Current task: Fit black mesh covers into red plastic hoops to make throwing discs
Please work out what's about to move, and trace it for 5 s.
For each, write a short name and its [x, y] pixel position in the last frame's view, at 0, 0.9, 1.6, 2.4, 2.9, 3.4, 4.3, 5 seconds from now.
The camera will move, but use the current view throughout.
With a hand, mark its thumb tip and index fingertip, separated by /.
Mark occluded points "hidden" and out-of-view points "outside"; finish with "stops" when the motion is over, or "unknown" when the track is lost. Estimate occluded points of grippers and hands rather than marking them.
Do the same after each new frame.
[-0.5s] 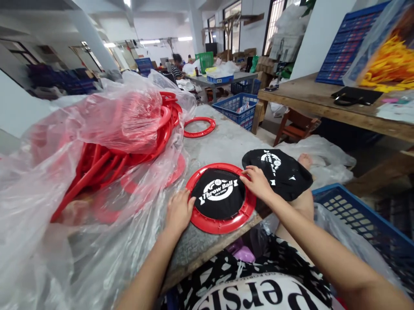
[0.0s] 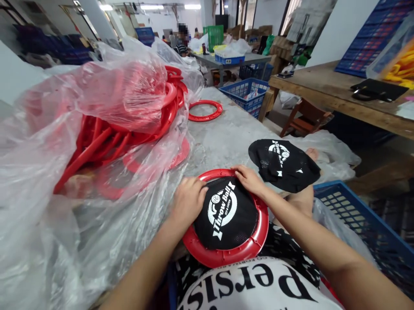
red plastic hoop: [225, 219] [228, 224] [228, 223] [228, 223] [229, 224] [227, 228] [226, 228] [225, 224]
black mesh cover with white logo: [224, 213] [228, 219] [228, 218] [227, 218] [227, 218] [226, 222] [226, 220] [225, 218]
left hand: [206, 188]/[206, 188] [218, 178]/[219, 180] [217, 178]/[218, 180] [215, 178]/[216, 179] [217, 178]/[218, 180] [212, 181]/[216, 181] [212, 180]/[213, 181] [205, 182]/[207, 185]
right hand: [236, 172]/[229, 170] [230, 176]/[227, 176] [226, 177]/[228, 180] [226, 175]/[226, 178] [227, 175]/[226, 177] [221, 183]/[221, 183] [219, 179]/[220, 181] [218, 174]/[217, 176]

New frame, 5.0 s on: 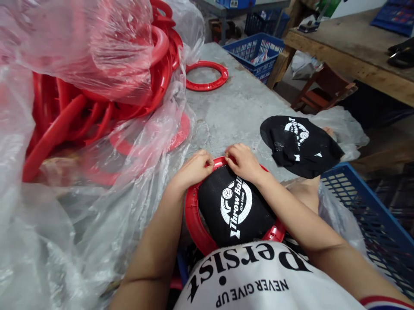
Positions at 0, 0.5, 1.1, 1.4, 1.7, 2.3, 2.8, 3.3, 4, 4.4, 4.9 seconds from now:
left hand: [212, 167]/[214, 169] [218, 174]/[214, 172] [211, 167]/[210, 170] [210, 167]/[209, 169] [211, 166]/[209, 170] [210, 166]/[209, 170] [211, 163]/[214, 164] [223, 167]/[226, 163] [225, 163]/[226, 165] stops
right hand: [227, 158]/[225, 160] [222, 166]/[222, 167] [220, 164]/[222, 166] [220, 163]/[221, 165] [221, 163]/[222, 166] [222, 163]/[223, 166] [229, 162]/[230, 163] [238, 160]/[235, 160] [232, 161]/[234, 163] stops

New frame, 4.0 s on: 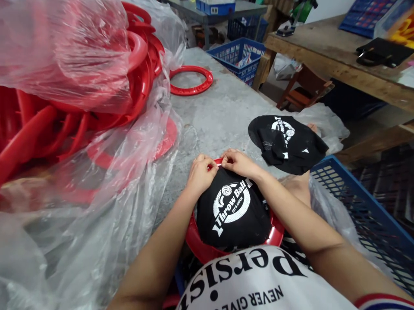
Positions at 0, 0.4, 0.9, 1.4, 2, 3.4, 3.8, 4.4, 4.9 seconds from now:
red plastic hoop: [233, 213] [233, 213] [233, 212] [230, 211] [230, 210] [230, 206] stops
left hand: [215, 167]/[217, 169] [214, 166]/[215, 168] [212, 166]/[215, 169] [208, 176]/[212, 171] [208, 170]/[206, 172] [211, 176]/[210, 174] [208, 171]/[208, 174] [202, 168]/[202, 172] [201, 168]/[202, 174]
right hand: [223, 165]/[225, 167] [221, 164]/[224, 166] [222, 162]/[225, 166] [216, 168]/[214, 166] [213, 165]/[215, 168] [236, 160]/[237, 164] [223, 160]/[218, 161] [216, 162]/[218, 163] [217, 162]/[219, 163]

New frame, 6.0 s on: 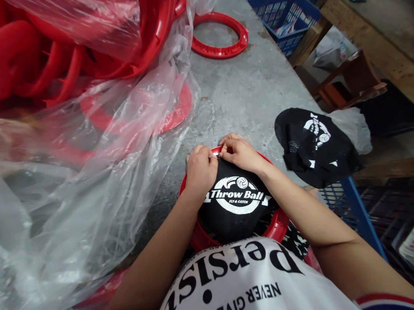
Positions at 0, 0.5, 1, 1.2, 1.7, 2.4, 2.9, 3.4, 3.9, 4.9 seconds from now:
left hand: [211, 156]/[213, 162] [209, 172]/[210, 164] [205, 172]/[208, 168] [209, 167]/[210, 164] [207, 159]/[208, 163] [205, 160]/[208, 164] [204, 160]/[207, 165] [203, 160]/[206, 166] [205, 160]/[207, 165] [207, 162]/[208, 166]
right hand: [220, 153]/[224, 156] [217, 163]/[212, 159] [213, 164]/[213, 163] [215, 160]/[216, 159] [220, 155]/[222, 157] [221, 154]/[224, 158] [220, 153]/[225, 157] [220, 154]/[225, 158] [222, 150]/[223, 156] [220, 158]/[224, 158]

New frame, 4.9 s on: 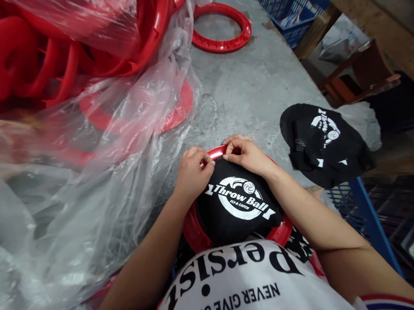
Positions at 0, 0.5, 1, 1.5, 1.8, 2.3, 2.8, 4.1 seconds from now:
left hand: [210, 162]/[211, 165] [208, 159]/[210, 163] [206, 159]/[209, 163] [205, 161]/[207, 164] [204, 161]/[207, 165] [204, 161]/[206, 164] [204, 163]/[206, 165] [196, 160]/[207, 156]

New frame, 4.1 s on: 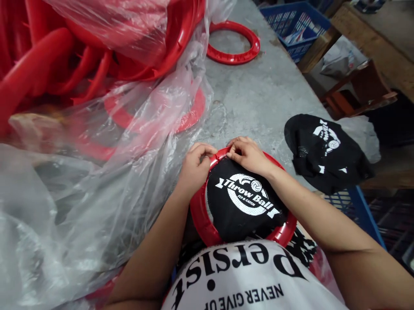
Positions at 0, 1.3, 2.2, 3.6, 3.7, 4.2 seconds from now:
red plastic hoop: [243, 200] [243, 202] [242, 200] [235, 204] stops
black mesh cover with white logo: [246, 197] [244, 196] [245, 196] [239, 202] stops
left hand: [207, 159]/[218, 157] [230, 152]/[232, 153] [228, 149]/[231, 153] [232, 167]/[232, 165] [233, 165]/[232, 159] [231, 156]/[229, 160]
right hand: [227, 154]/[231, 157] [238, 150]/[238, 152] [239, 148]/[240, 151] [256, 166]/[254, 162] [255, 166]/[254, 162] [255, 163]/[251, 156]

